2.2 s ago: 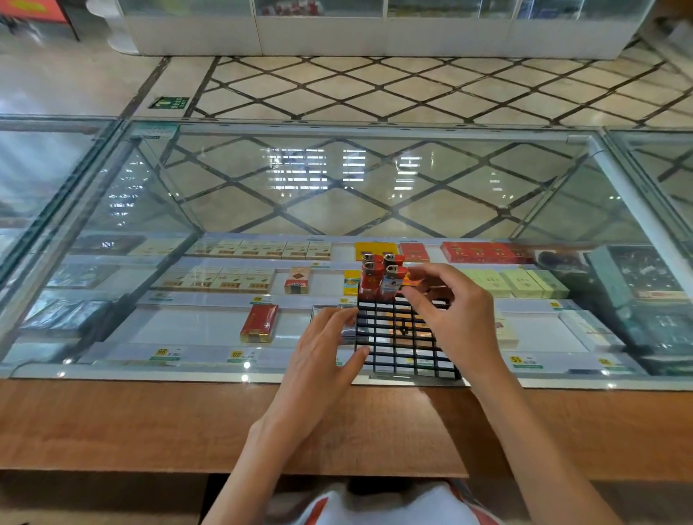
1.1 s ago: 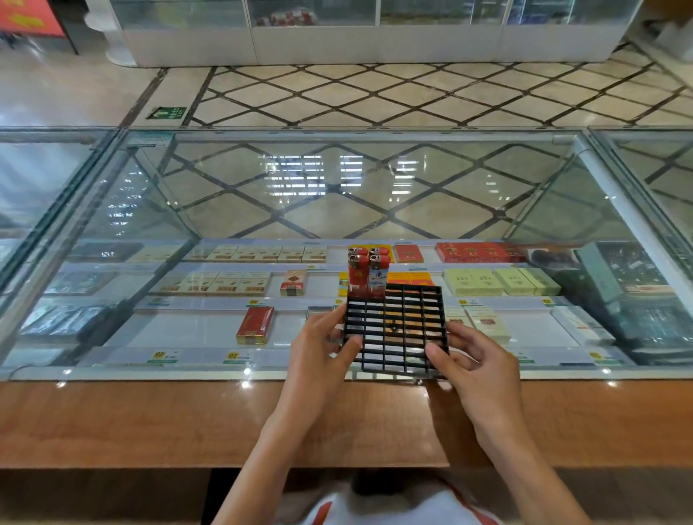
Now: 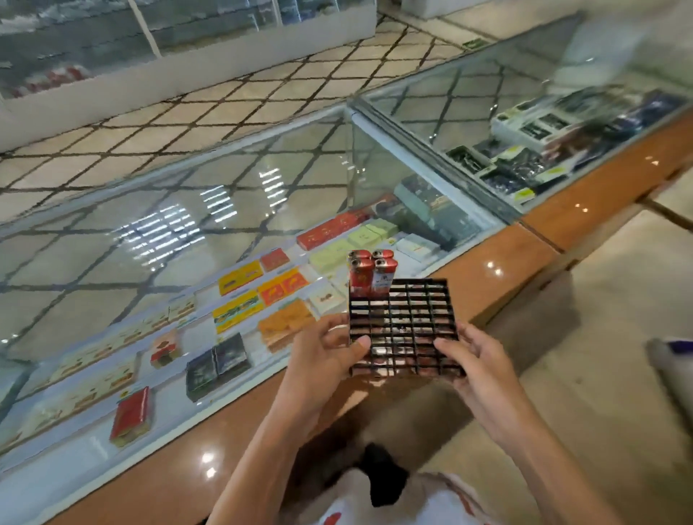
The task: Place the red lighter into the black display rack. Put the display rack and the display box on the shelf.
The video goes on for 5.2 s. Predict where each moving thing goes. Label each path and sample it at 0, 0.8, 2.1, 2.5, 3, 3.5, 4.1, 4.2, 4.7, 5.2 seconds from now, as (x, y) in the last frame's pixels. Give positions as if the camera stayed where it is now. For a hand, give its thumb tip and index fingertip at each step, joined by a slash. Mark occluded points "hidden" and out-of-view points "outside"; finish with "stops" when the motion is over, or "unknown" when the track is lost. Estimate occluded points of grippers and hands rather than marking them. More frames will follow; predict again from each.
red lighter with pale label: (383, 276) outside outside outside outside outside outside outside hidden hidden
black grid rack with a few red lighters: (402, 325) outside outside outside outside outside outside outside hidden hidden
left hand: (366, 341)/(366, 322) outside outside outside outside outside outside outside outside outside
right hand: (434, 341)/(424, 323) outside outside outside outside outside outside outside outside outside

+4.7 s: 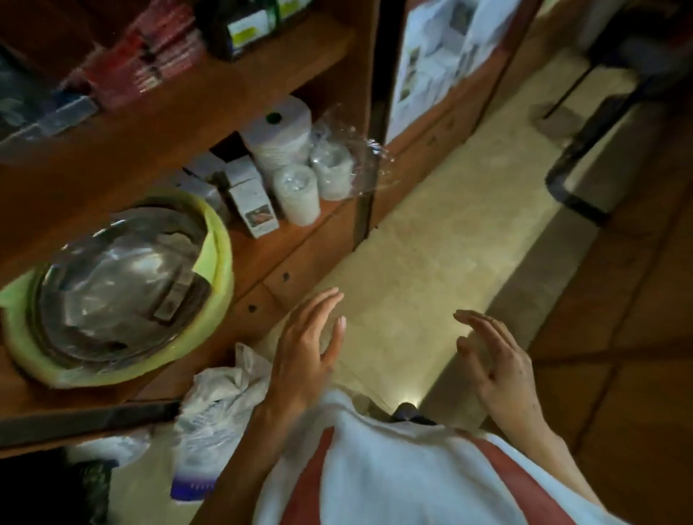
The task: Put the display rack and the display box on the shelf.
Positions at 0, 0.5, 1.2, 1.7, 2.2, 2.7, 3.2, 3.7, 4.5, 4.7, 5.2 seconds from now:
left hand: (344, 317)/(342, 295) (543, 254)/(537, 240) (638, 89)/(638, 83) outside outside outside outside outside outside outside outside
right hand: (459, 338)/(453, 316) (634, 288)/(627, 271) outside outside outside outside outside outside outside outside outside

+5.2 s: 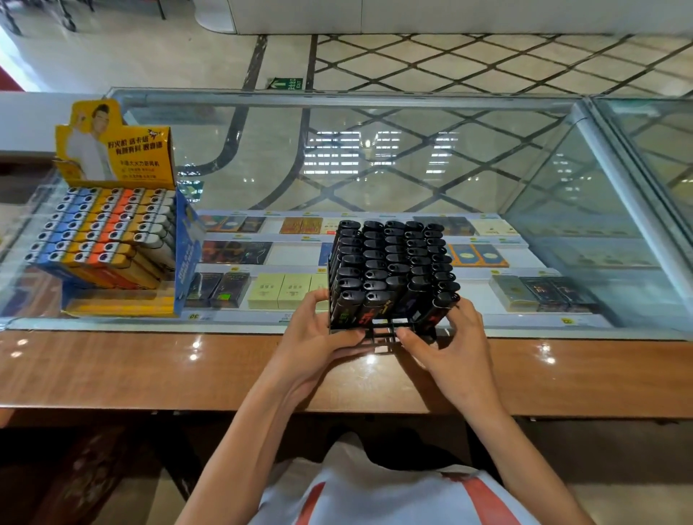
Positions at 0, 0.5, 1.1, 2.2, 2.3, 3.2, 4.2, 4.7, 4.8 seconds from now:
rack full of black lighters: (391, 277) (402, 280) (471, 281) outside outside outside outside hidden hidden
left hand: (365, 339)/(349, 296) (373, 348)/(367, 302) (440, 345)/(430, 294) outside outside outside outside unknown
right hand: (397, 331)/(410, 320) (409, 347)/(408, 314) (459, 357)/(460, 319) outside outside outside outside unknown

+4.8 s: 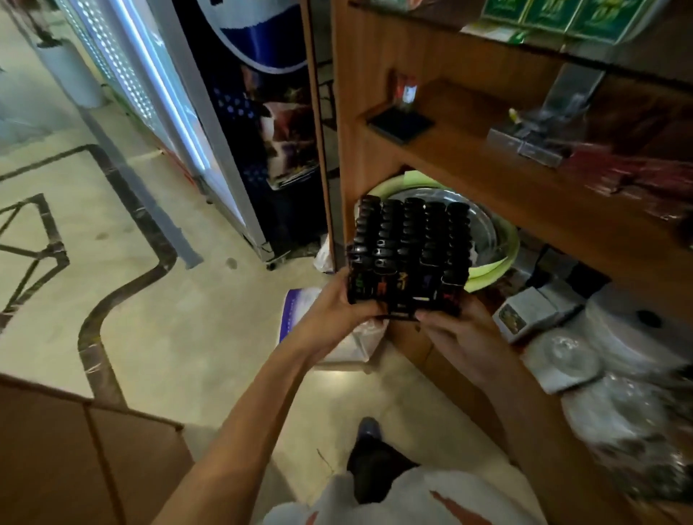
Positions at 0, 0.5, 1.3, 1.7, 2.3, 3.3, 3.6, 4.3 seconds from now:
rack full of black lighters: (409, 254) (431, 155) (461, 129) (465, 134) (460, 132) (457, 130) (457, 130) hidden
left hand: (386, 308)/(382, 280) (403, 189)/(410, 171) (435, 152)/(439, 142) (438, 161)/(431, 150) (436, 150)/(430, 132) (410, 193)/(421, 200) (430, 254)/(447, 261) outside
right hand: (415, 316)/(415, 285) (423, 196)/(427, 179) (443, 161)/(461, 164) (444, 169)/(470, 169) (445, 167)/(469, 167) (438, 252)/(445, 237) (443, 335)/(456, 326) outside

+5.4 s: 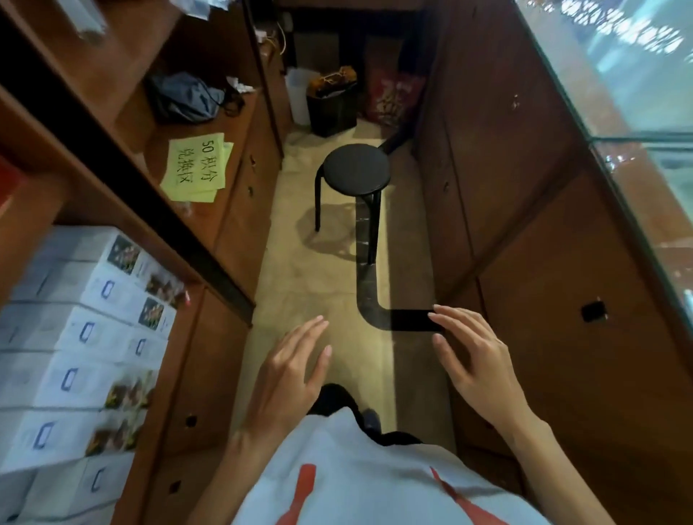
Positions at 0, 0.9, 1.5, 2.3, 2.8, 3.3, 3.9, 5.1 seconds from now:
left hand: (329, 350)/(328, 325) (422, 65)/(421, 63) outside outside outside outside outside outside
right hand: (433, 336)/(428, 315) (468, 70)/(468, 67) outside outside outside outside outside outside

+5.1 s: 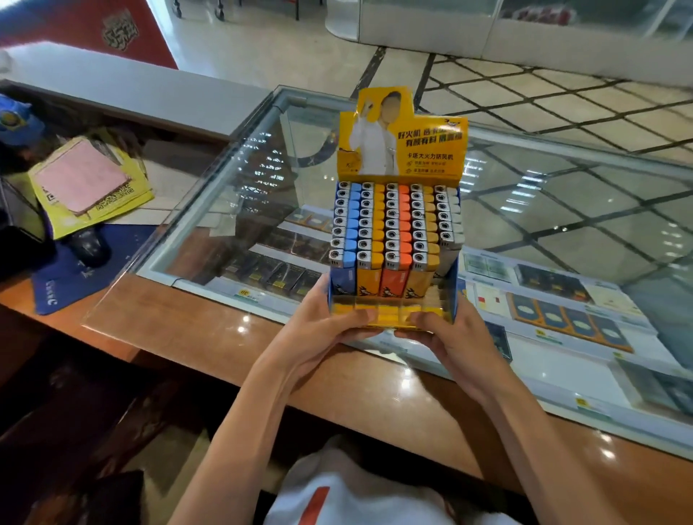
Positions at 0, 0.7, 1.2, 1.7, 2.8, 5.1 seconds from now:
yellow display box of colorful lighters: (397, 222) outside outside hidden hidden hidden
left hand: (377, 314)/(366, 275) (611, 405)/(608, 352) outside outside unknown
right hand: (408, 313)/(410, 281) (657, 436)/(691, 398) outside outside unknown

